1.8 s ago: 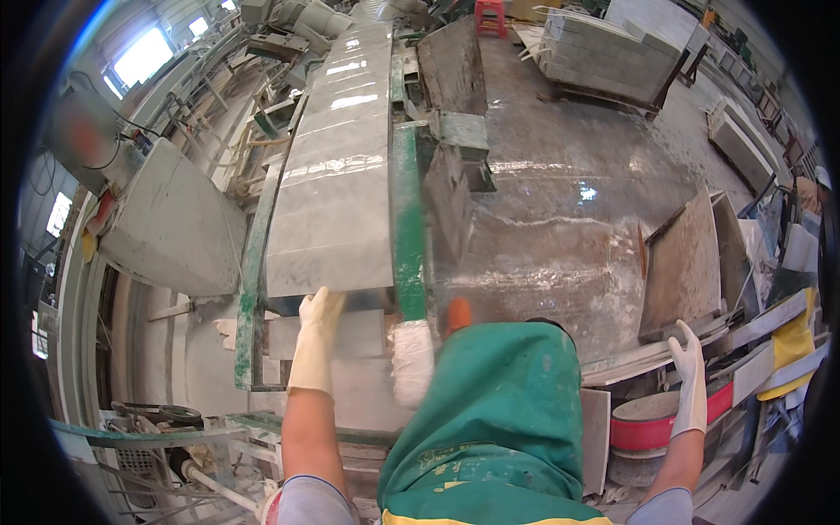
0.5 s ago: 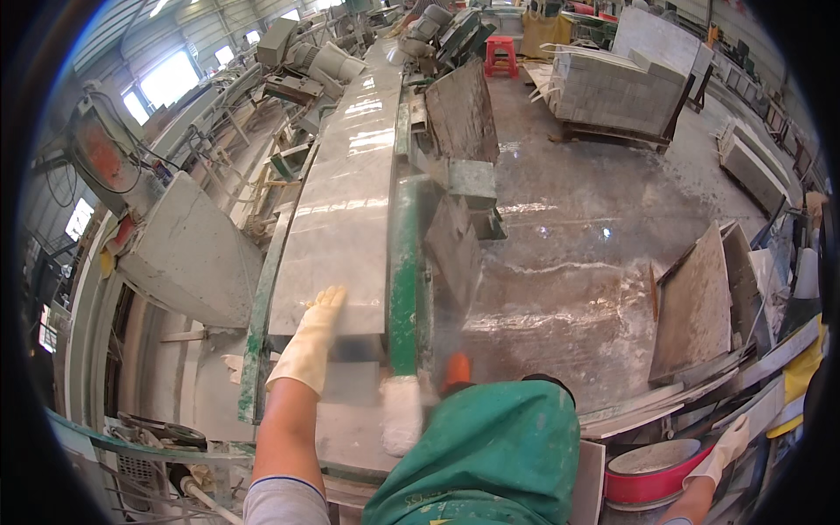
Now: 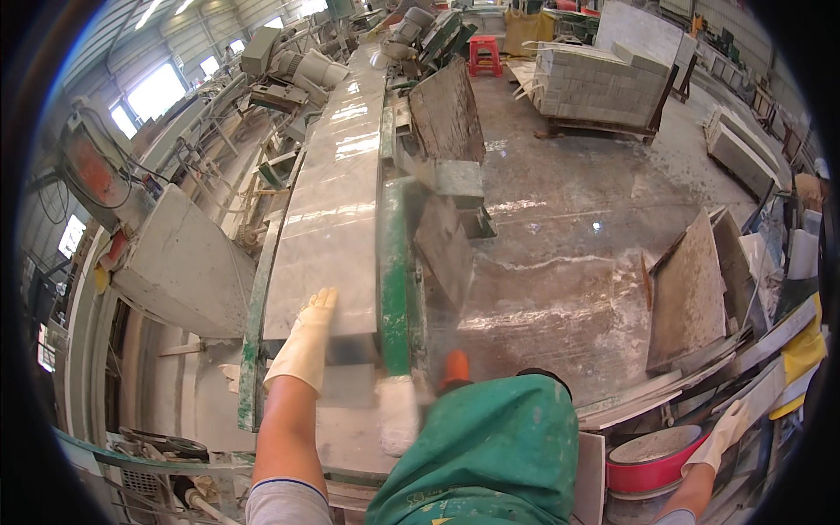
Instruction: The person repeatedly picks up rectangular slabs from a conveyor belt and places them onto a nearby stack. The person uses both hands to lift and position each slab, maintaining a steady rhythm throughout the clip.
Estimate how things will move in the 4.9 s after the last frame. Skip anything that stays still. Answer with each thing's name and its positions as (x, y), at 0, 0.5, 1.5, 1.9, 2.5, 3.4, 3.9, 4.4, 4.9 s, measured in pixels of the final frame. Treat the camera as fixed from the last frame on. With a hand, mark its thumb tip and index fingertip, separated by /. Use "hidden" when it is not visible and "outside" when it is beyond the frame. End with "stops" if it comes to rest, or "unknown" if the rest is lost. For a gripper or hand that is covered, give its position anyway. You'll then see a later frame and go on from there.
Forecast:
rectangular grey stone slab: (322, 315) (322, 312) (322, 308) (323, 307) (323, 304) (321, 302) (326, 299) (319, 287) (319, 287)
rectangular grey stone slab: (760, 398) (759, 396) (754, 399) (751, 402) (747, 402) (749, 405) (748, 410) (746, 410) (685, 317)
left hand: (322, 325)/(333, 290) (322, 338)/(333, 285) (322, 333)/(336, 281) (323, 329)/(335, 280) (323, 327)/(335, 277) (316, 324)/(331, 276) (332, 316)/(340, 272) (346, 334)/(322, 308) (427, 323)/(430, 303)
right hand: (738, 402)/(748, 402) (735, 404)/(745, 403) (728, 411)/(739, 410) (725, 414)/(736, 411) (718, 418)/(731, 415) (735, 410)/(747, 408) (713, 418)/(732, 421) (709, 422)/(728, 419) (678, 359)/(695, 325)

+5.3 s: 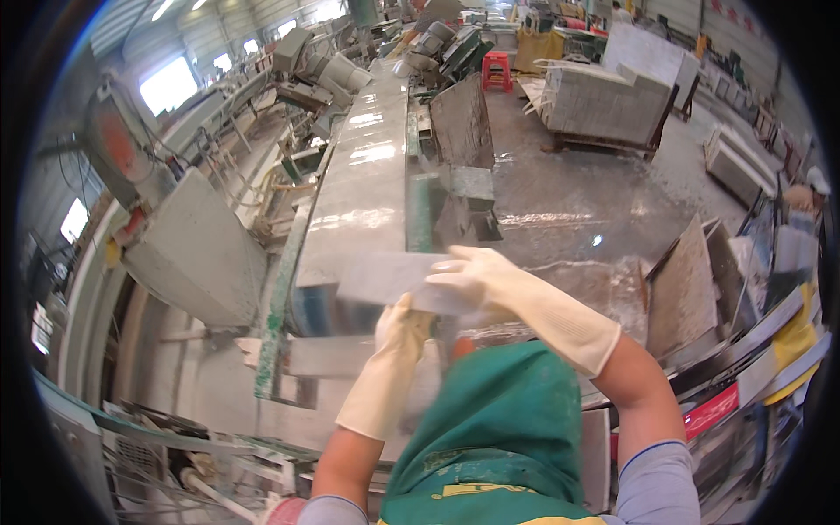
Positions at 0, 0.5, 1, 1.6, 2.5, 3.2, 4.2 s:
rectangular grey stone slab: (404, 282) (341, 302) (343, 302) (344, 302) (348, 292) stops
left hand: (404, 294)/(411, 289) (333, 309)/(331, 307) (334, 310)/(336, 308) (338, 309)/(339, 305) (343, 325)/(325, 289) (336, 299)/(354, 271) (354, 280)/(352, 268)
right hand: (464, 318)/(433, 277) (651, 319)/(657, 295) (713, 396)/(727, 392) (709, 401)/(723, 394) (706, 398)/(723, 391) (733, 386)/(747, 385) (722, 392)/(734, 393)

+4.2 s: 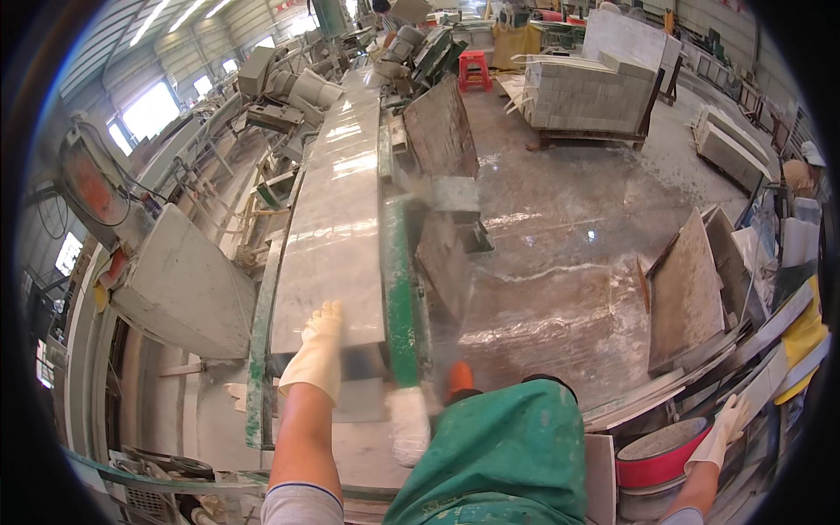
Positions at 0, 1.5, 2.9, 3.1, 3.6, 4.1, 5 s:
rectangular grey stone slab: (327, 327) (326, 322) (323, 317) (325, 316) (331, 310) (327, 302) (327, 302)
rectangular grey stone slab: (761, 386) (761, 390) (755, 397) (756, 397) (750, 399) (728, 420) (369, 340)
left hand: (335, 317)/(332, 303) (329, 319)/(335, 299) (322, 313)/(331, 295) (324, 314)/(333, 293) (338, 335)/(338, 287) (337, 385)/(316, 365) (385, 342)/(392, 333)
right hand: (732, 397)/(744, 396) (738, 401)/(750, 395) (742, 399)/(753, 392) (740, 400)/(752, 394) (721, 411)/(737, 408) (713, 417)/(737, 412) (436, 338)/(396, 313)

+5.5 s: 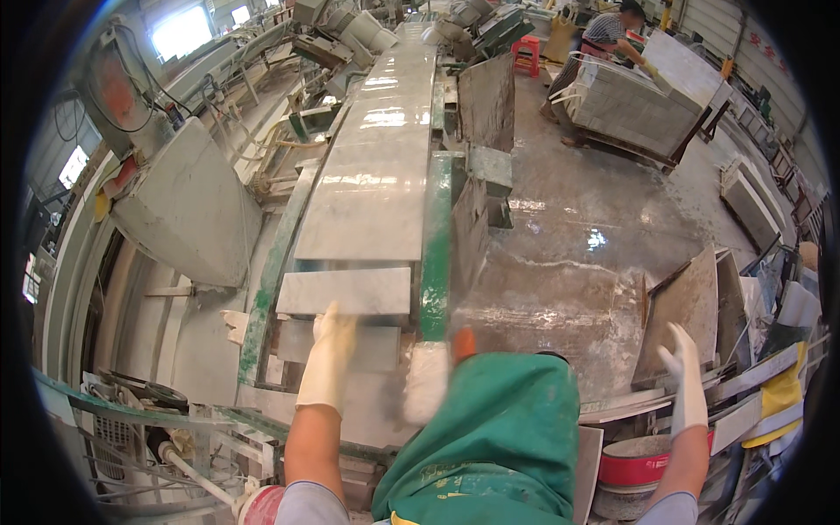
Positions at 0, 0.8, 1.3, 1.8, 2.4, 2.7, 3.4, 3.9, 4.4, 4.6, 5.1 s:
rectangular grey stone slab: (344, 291) (351, 280) (355, 279) (359, 276) (357, 269) (356, 268) (354, 266) (355, 263) (355, 261) stops
left hand: (330, 298)/(331, 300) (336, 285)/(346, 285) (340, 289)/(344, 289) (350, 300)/(351, 264) (348, 294)/(375, 248) (352, 293)/(375, 247) (354, 290)/(376, 241) (356, 268)/(370, 239) (343, 276)/(365, 234) (347, 265)/(367, 234) (350, 265)/(365, 234)
right hand: (662, 350)/(671, 325) (695, 424)/(713, 412) (688, 426)/(707, 413) (690, 424)/(707, 415) (709, 421)/(722, 423) (706, 422)/(719, 424) (703, 429)/(714, 432) (698, 432)/(711, 435) (695, 437)/(708, 436) (696, 435)/(709, 435) (704, 430)/(715, 429)

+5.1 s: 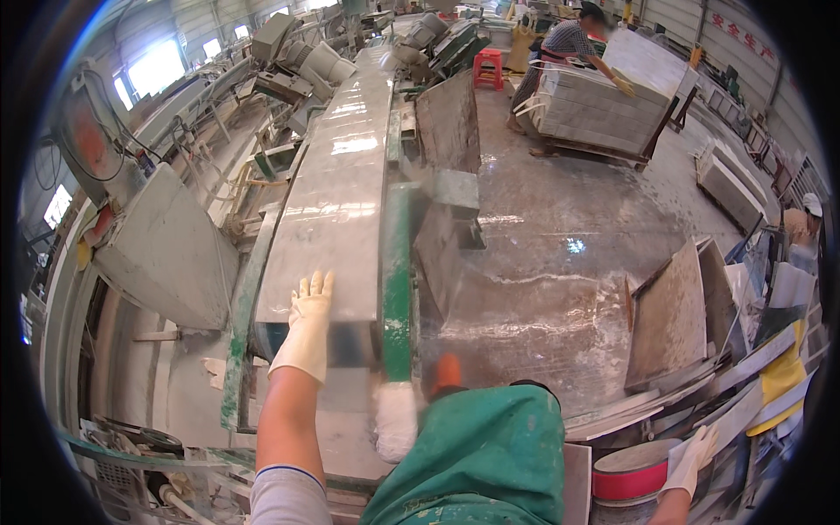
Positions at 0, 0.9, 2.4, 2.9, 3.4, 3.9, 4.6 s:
rectangular grey stone slab: (728, 423) (714, 433) (340, 319) (324, 329) (322, 324) (320, 323) (320, 316)
left hand: (317, 307)/(329, 275) (331, 365)/(316, 343) (361, 328)/(364, 316) (323, 336)/(316, 334) (321, 330)/(318, 328) stops
right hand: (703, 428)/(715, 424) (687, 440)/(704, 446) (406, 357)/(372, 316) (601, 334)/(605, 309) (660, 389)/(667, 373) (652, 391)/(660, 374) (680, 404)/(685, 393)

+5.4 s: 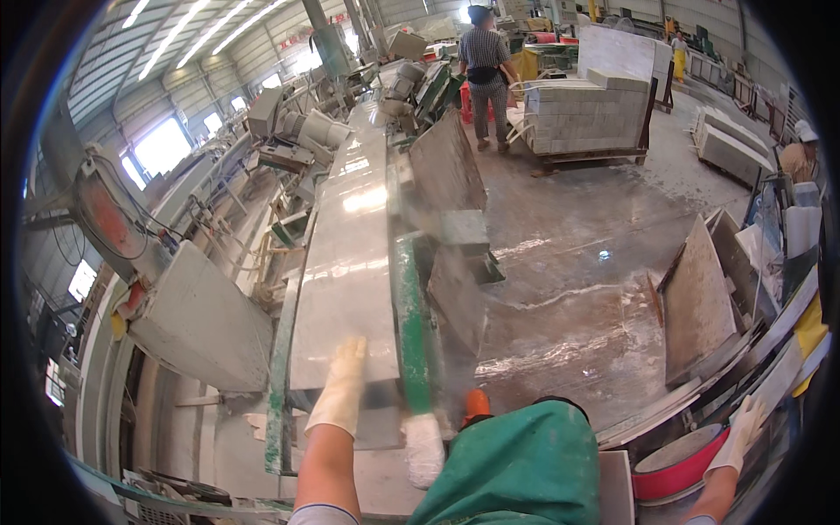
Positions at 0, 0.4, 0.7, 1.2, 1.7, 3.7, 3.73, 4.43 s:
rectangular grey stone slab: (777, 379) (776, 380) (776, 384) (776, 383) (770, 392) (335, 394) (337, 393) (349, 383)
left hand: (353, 368)/(362, 340) (352, 380)/(359, 342) (346, 388)/(345, 337) (348, 385)/(351, 333) (360, 380)/(362, 330) (337, 407)/(331, 405) (337, 407)/(331, 406) (345, 393)/(341, 390)
right hand: (747, 400)/(760, 399) (750, 397)/(763, 395) (750, 397)/(764, 392) (745, 400)/(760, 395) (724, 419)/(743, 412) (427, 389)/(393, 358) (442, 379)/(414, 348) (743, 402)/(757, 383)

